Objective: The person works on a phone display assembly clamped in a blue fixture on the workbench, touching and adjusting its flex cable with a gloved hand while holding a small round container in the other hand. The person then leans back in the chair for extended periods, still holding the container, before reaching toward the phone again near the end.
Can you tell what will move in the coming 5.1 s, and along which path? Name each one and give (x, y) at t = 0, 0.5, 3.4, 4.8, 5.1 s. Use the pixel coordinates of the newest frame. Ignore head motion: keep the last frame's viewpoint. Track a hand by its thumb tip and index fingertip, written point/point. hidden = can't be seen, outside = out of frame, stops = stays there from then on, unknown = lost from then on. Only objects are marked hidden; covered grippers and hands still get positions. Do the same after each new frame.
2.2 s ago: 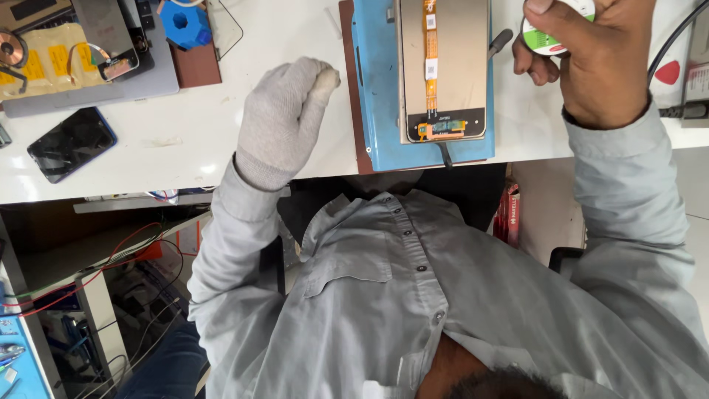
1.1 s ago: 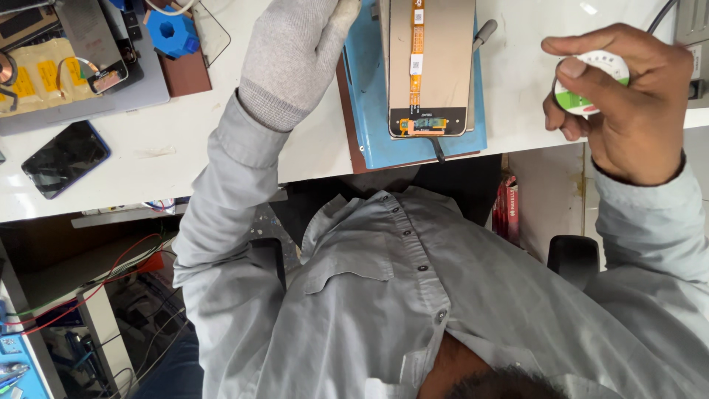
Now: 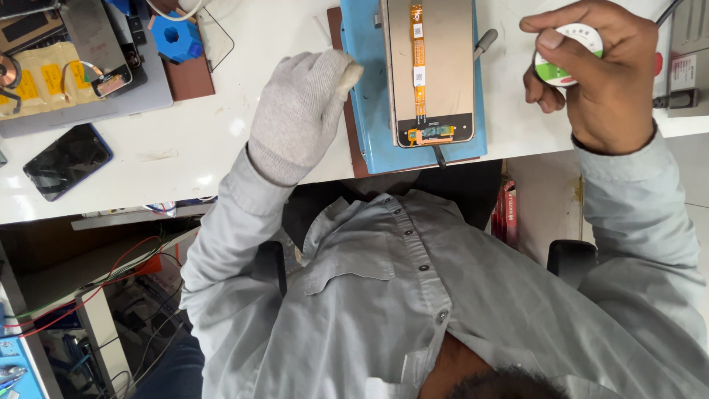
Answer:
round green and white wire spool: (567, 54) (531, 24) (486, 120) stops
phone display assembly with orange flex cable: (432, 67) (432, 67) (432, 67) (429, 100) (430, 105)
left hand: (352, 81)/(349, 69) (346, 121)/(345, 113) (275, 131)/(290, 118) (359, 133)/(366, 106) (353, 136)/(359, 108)
right hand: (544, 36)/(530, 34) (513, 8)/(511, 7) (459, 175)/(485, 116) (439, 97)/(467, 80) (448, 156)/(453, 99)

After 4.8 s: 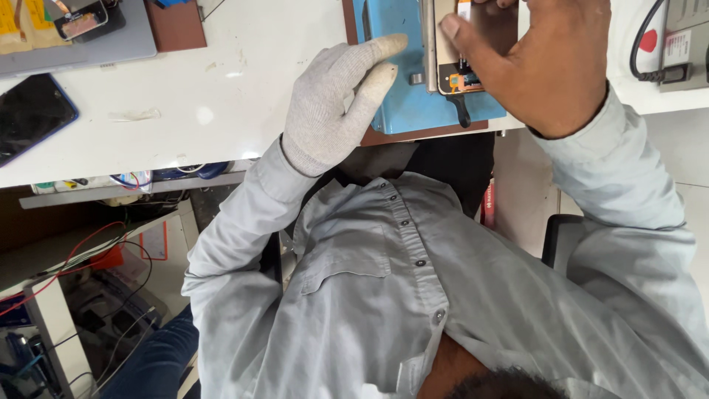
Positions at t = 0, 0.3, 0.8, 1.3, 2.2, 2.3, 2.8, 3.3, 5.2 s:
phone display assembly with orange flex cable: (463, 40) (473, 37) (475, 39) (467, 30) (469, 28) (468, 30) (467, 38) (472, 43) (462, 73)
left hand: (389, 73)/(397, 43) (382, 76)/(390, 44) (380, 81)/(389, 49) (412, 104)/(418, 58) (426, 34)/outside (424, 38)/outside (422, 46)/outside (433, 40)/outside (427, 58)/(406, 48)
right hand: (469, 42)/(502, 20) (477, 104)/(495, 32) (494, 97)/(503, 56) (492, 84)/(492, 52) (525, 57)/(532, 11) (523, 61)/(530, 12) (531, 60)/(549, 15) (518, 60)/(539, 9) (460, 135)/(480, 71)

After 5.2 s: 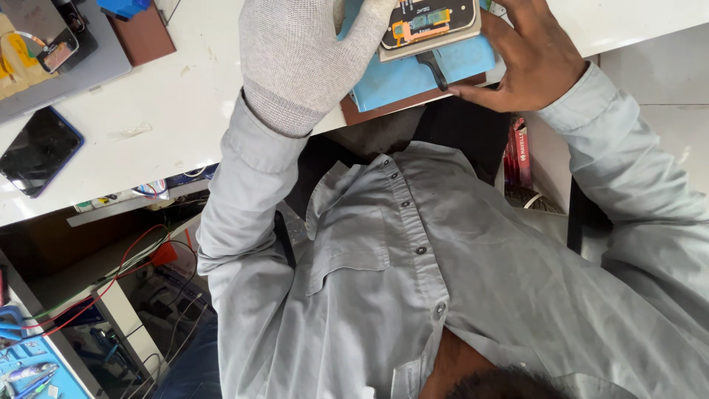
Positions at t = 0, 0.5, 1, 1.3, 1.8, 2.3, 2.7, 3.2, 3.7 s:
round green and white wire spool: (492, 6) (492, 6) outside outside outside outside outside outside outside
phone display assembly with orange flex cable: (427, 13) (426, 2) outside outside outside stops
left hand: (385, 4)/outside outside outside outside outside outside/(232, 10) outside outside outside

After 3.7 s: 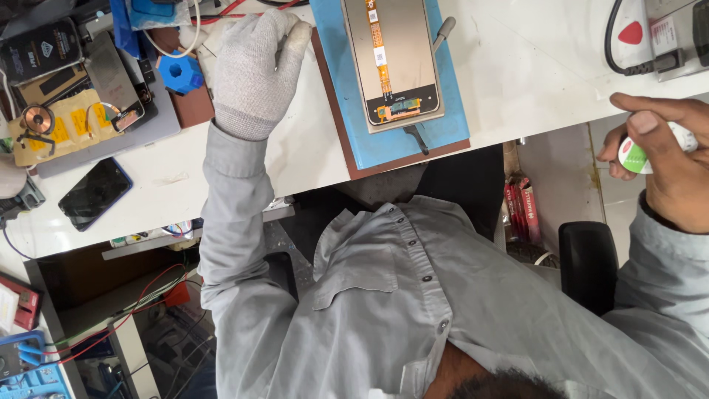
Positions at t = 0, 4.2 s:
left hand: (306, 29)/(296, 34) (225, 18)/(222, 40)
right hand: (637, 112)/(619, 102) outside

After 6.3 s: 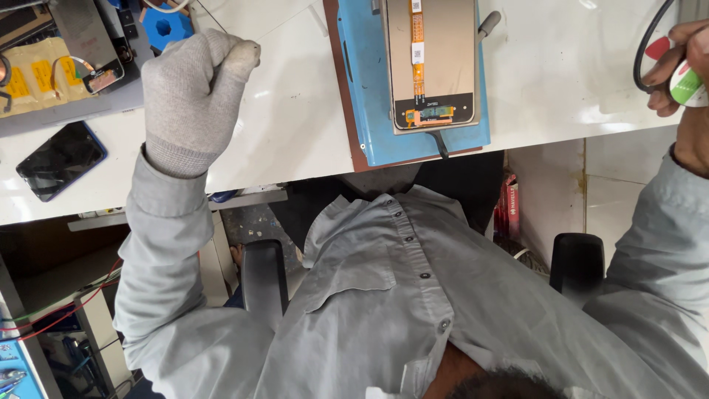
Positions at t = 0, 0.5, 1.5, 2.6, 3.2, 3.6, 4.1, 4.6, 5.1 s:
round green and white wire spool: (690, 82) (683, 76) (636, 35) (576, 27) (645, 103) (680, 166) (687, 236) (684, 196) (648, 102)
left hand: (248, 54)/(245, 62) (246, 65)/(241, 75) (215, 121)/(207, 131) (178, 153)/(180, 161) (224, 83)/(225, 96) (279, 43)/(275, 56) (332, 12)/(311, 26) (330, 46)/(319, 51) (266, 139)/(259, 144)
right hand: (705, 24)/(665, 39) (692, 41)/(662, 45) (631, 14)/(612, 28) (568, 3)/(554, 15) (644, 73)/(633, 76) (683, 138)/(662, 138) (702, 208)/(683, 206) (690, 172)/(670, 175) (646, 80)/(635, 86)

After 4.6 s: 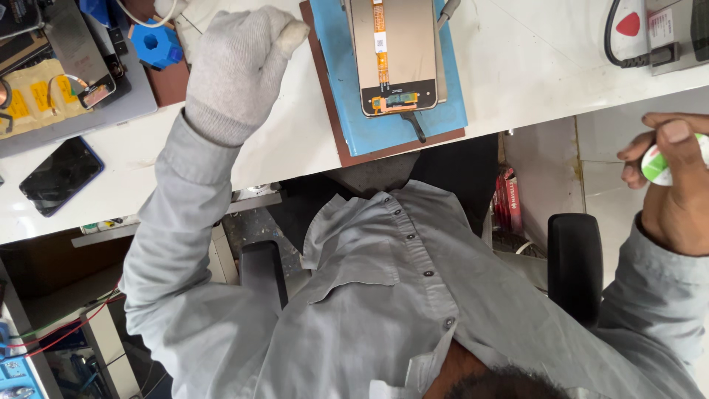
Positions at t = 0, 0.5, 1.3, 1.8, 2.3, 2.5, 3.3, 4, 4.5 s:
round green and white wire spool: (670, 161) (621, 66) (558, 35) (630, 125) (668, 216) (665, 189) (546, 28) (640, 126) (664, 201)
left hand: (298, 32)/(290, 39) (240, 127)/(236, 133) (198, 176)/(195, 184) (231, 89)/(231, 94) (299, 19)/(278, 37) (300, 44)/(287, 55) (221, 225)/(216, 224) (237, 97)/(237, 99) (300, 37)/(285, 45)
right hand: (673, 135)/(654, 142) (617, 44)/(607, 52) (543, 10)/(534, 20) (624, 100)/(613, 103) (682, 192)/(662, 188) (674, 162)/(655, 163) (534, 5)/(523, 17) (632, 100)/(618, 98) (675, 180)/(657, 180)

